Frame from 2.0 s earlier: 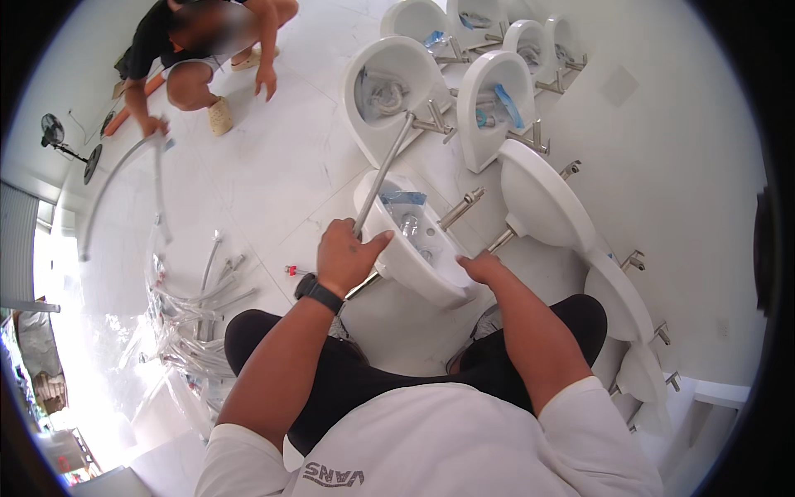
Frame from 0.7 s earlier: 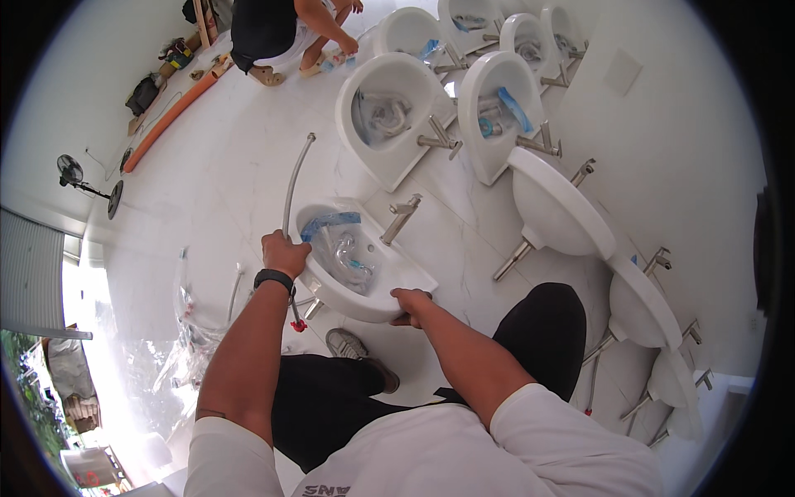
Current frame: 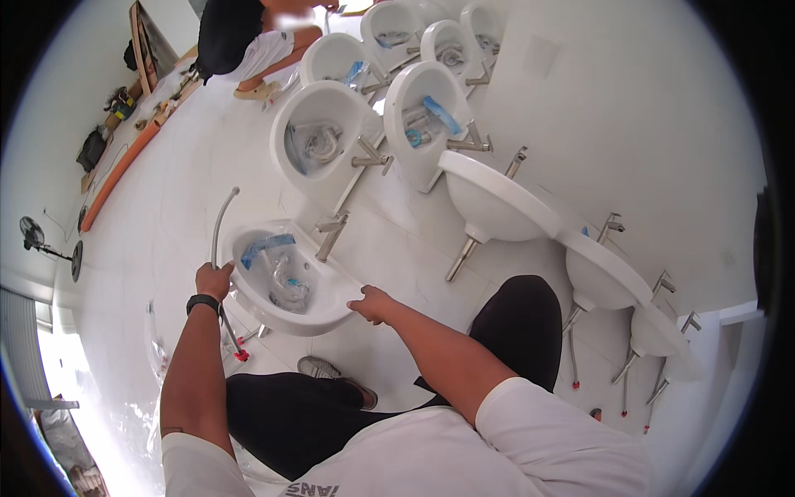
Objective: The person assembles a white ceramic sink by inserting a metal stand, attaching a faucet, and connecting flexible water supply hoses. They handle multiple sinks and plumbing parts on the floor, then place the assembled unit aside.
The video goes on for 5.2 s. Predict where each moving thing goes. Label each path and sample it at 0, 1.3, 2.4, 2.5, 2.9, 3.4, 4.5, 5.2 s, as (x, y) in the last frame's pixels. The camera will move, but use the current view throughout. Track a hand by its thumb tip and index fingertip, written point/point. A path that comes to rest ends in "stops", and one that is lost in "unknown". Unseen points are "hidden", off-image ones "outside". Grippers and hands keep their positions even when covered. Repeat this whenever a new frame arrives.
white ceramic sink with faucet: (494, 201) (494, 201) (481, 229) (479, 237) (468, 268) (464, 277) (467, 276) (454, 265)
braided hose with red nut: (215, 267) (490, 312) (476, 329) stops
clear and blue bag of drain parts: (584, 231) (584, 231) (584, 231) (584, 231) (584, 231) (473, 277) (544, 250) (548, 244)
left hand: (230, 264)/(217, 273) (422, 307)/(418, 274) (440, 292)/(434, 256) (442, 292)/(437, 248) (439, 307)/(448, 272) (446, 305)/(448, 284) (450, 307)/(461, 281) (470, 285)/(472, 256)
right hand: (345, 306)/(363, 297) (516, 271)/(511, 275) (489, 244)/(490, 223) (484, 258)/(484, 237) (460, 307)/(462, 280) (499, 285)/(506, 281) (546, 284)/(528, 285) (501, 264)/(479, 258)

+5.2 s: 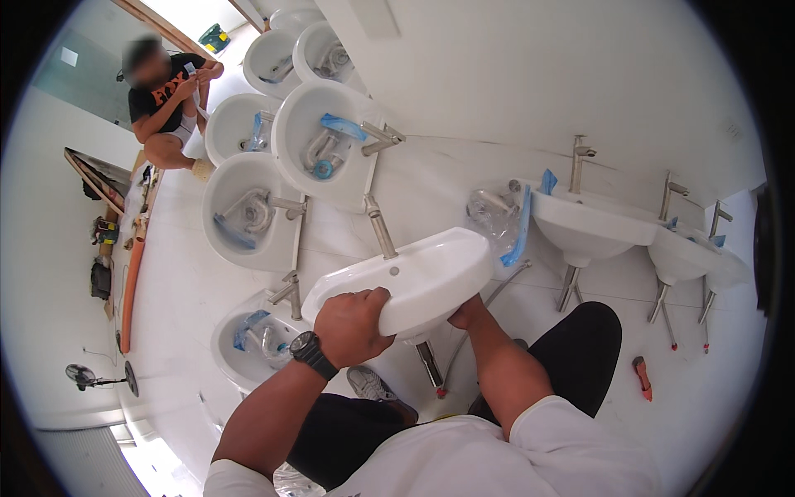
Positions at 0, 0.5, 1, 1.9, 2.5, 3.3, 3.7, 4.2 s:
white ceramic sink with faucet: (404, 288) (188, 266) (198, 435) (314, 416) (330, 429) (338, 431) (336, 442) (340, 427)
left hand: (389, 332)/(381, 302) (114, 476)/(64, 351) outside/(165, 487) (280, 459)/(293, 435) (299, 466)/(311, 448) (297, 467)/(312, 448) (232, 461)/(227, 406) (243, 425)/(244, 409)
right hand: (456, 265)/(434, 265) (387, 258)/(325, 265) (422, 399)/(308, 359) (272, 385)/(273, 356) (267, 401)/(277, 387) (271, 412)/(282, 388) (265, 409)/(282, 384) (432, 263)/(440, 267)

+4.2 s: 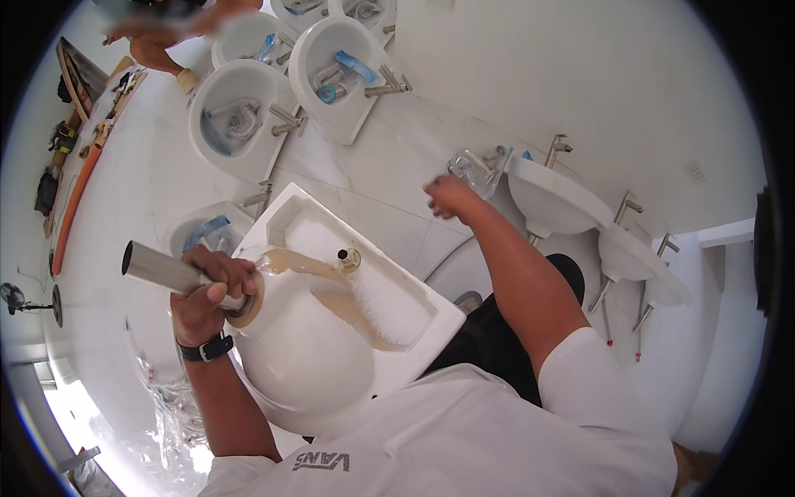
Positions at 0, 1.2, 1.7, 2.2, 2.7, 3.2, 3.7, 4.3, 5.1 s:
white ceramic sink with faucet: (329, 317) (329, 311) (315, 330) (317, 335) (328, 321) (323, 326) (326, 326) stops
braided hose with red nut: (445, 258) (442, 240) (343, 158) (340, 200) (334, 191) (282, 196) (255, 190) (232, 166) (242, 167)
left hand: (220, 288)/(217, 278) (230, 279)/(238, 265) (171, 238)/(244, 261) (217, 221)/(261, 216) (311, 245)/(321, 223) (293, 200)/(319, 189) (295, 198)/(319, 184) (297, 207)/(314, 201) (298, 208)/(309, 207)
right hand: (421, 190)/(424, 199) (434, 238)/(433, 231) (329, 171)/(342, 164) (359, 234)/(356, 222) (353, 218)/(355, 205) (356, 226)/(363, 216) (362, 226)/(367, 220) (331, 235)/(335, 231) (356, 253)/(344, 241)

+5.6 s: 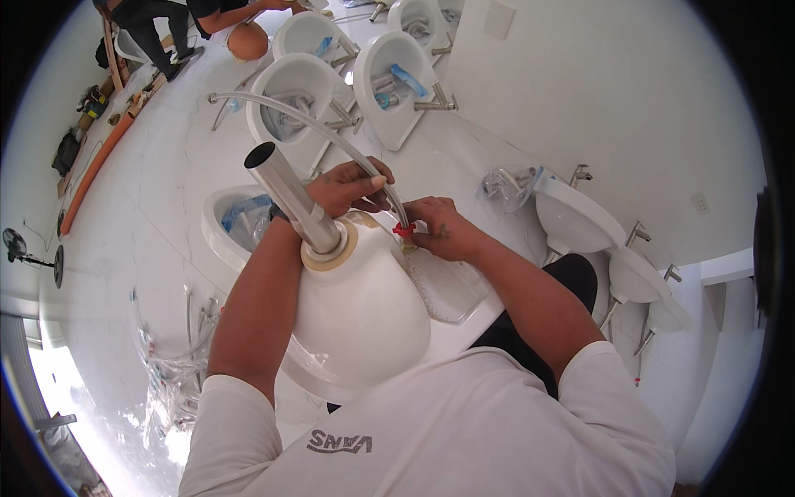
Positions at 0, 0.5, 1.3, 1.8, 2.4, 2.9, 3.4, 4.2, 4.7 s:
right hand: (412, 240)/(400, 215) (411, 239)/(400, 217) (406, 245)/(398, 217) (413, 242)/(402, 221) (409, 244)/(404, 230) (406, 244)/(415, 231) (405, 242)/(419, 239) (408, 245)/(415, 231) (415, 240)/(406, 219)

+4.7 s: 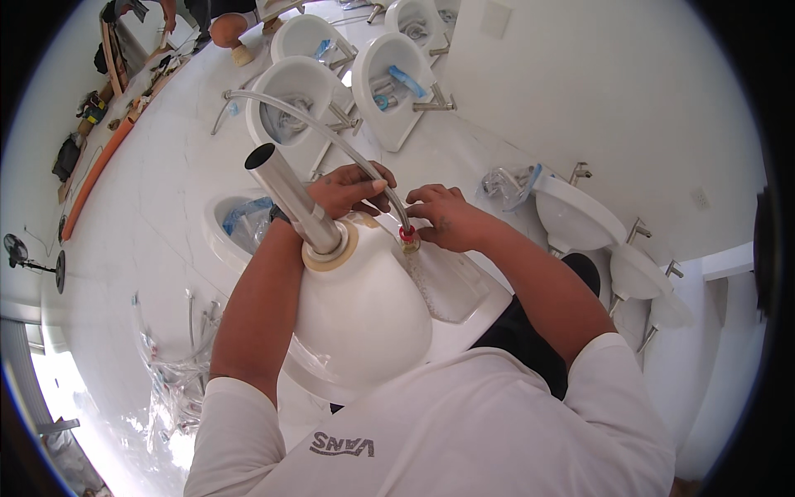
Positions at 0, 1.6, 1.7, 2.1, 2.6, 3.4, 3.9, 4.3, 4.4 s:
right hand: (416, 240)/(406, 220) (414, 245)/(412, 229) (412, 246)/(410, 230) (420, 264)/(420, 248) (410, 243)/(408, 222) (401, 240)/(419, 241) (423, 245)/(399, 221) (416, 245)/(398, 230) (414, 243)/(401, 227)

